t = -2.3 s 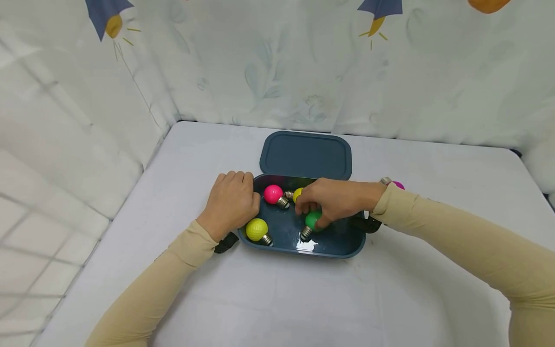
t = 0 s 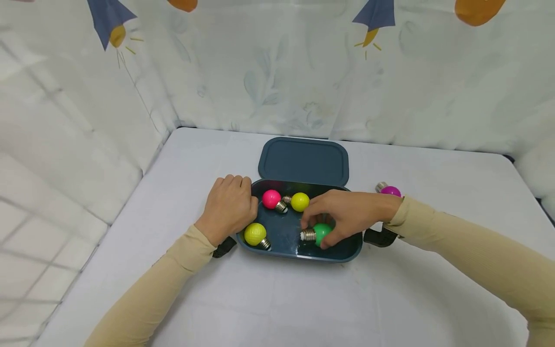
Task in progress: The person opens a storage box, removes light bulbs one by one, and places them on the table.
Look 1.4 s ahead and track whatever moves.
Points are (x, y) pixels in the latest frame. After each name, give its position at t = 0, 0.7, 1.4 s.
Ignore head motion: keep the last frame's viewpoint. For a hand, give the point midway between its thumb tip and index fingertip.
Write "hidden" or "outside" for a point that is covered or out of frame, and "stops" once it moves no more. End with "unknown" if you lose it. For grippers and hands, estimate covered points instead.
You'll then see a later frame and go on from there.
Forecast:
green light bulb: (319, 234) (338, 229) (347, 217)
right hand: (304, 242) (323, 232) (336, 216)

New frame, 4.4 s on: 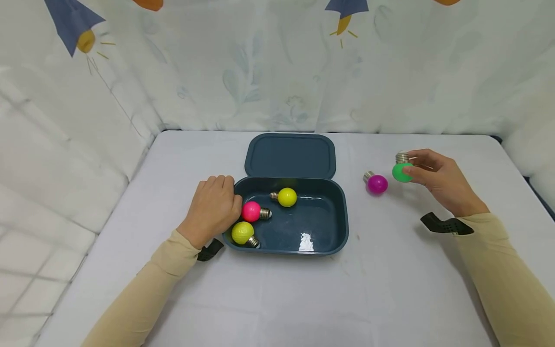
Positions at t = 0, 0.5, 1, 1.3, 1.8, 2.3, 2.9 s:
green light bulb: (402, 170) (401, 174) (399, 180) (399, 184) (398, 187) stops
right hand: (400, 164) (397, 170) (394, 175) (394, 178) (392, 180) stops

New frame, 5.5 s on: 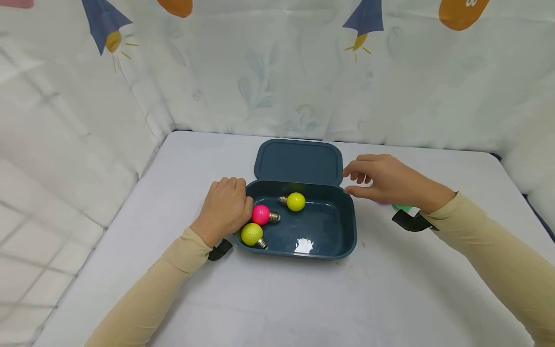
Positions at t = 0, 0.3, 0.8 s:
right hand: (341, 189) (323, 191) (300, 192)

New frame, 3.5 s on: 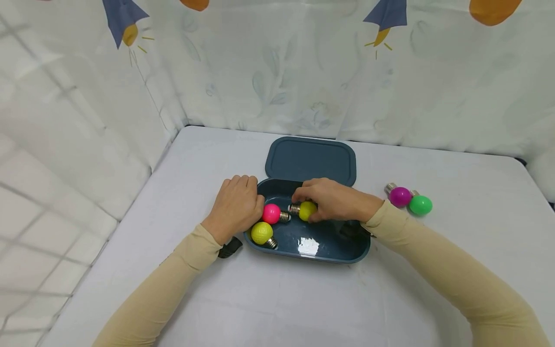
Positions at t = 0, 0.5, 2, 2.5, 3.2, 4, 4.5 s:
yellow light bulb: (305, 210) (307, 211) (312, 218) (320, 222) (342, 215) (387, 205) (421, 199)
right hand: (292, 214) (294, 217) (299, 222) (308, 226) (333, 217) (380, 205) (419, 200)

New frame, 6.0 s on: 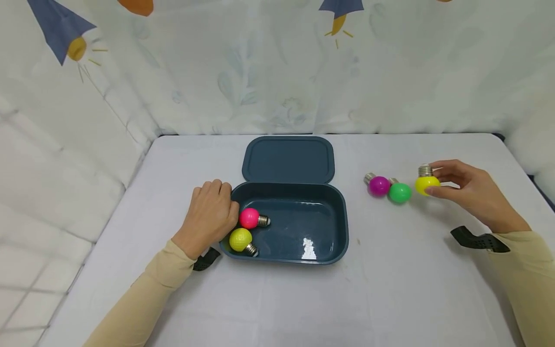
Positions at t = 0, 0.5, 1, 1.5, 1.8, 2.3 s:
yellow light bulb: (427, 182) (422, 188) (421, 192) stops
right hand: (425, 179) (419, 184) (418, 188) (416, 189) (418, 187) (424, 182)

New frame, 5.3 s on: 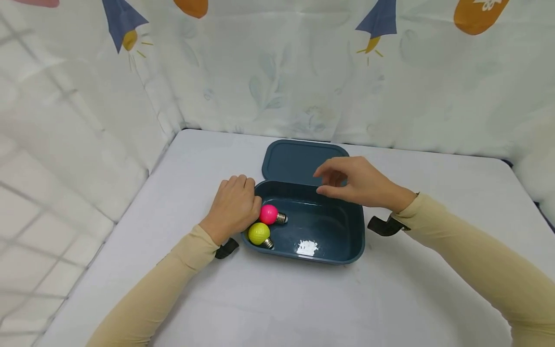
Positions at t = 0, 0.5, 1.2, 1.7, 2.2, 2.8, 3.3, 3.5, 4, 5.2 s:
pink light bulb: (271, 215) (271, 215) (271, 215) (270, 215) (271, 218) (274, 218) (275, 218) (275, 218) (273, 215) (285, 198)
right hand: (310, 187) (291, 193) (269, 200) (263, 211) (261, 219) (264, 218) (265, 219) (266, 219) (264, 216) (276, 200)

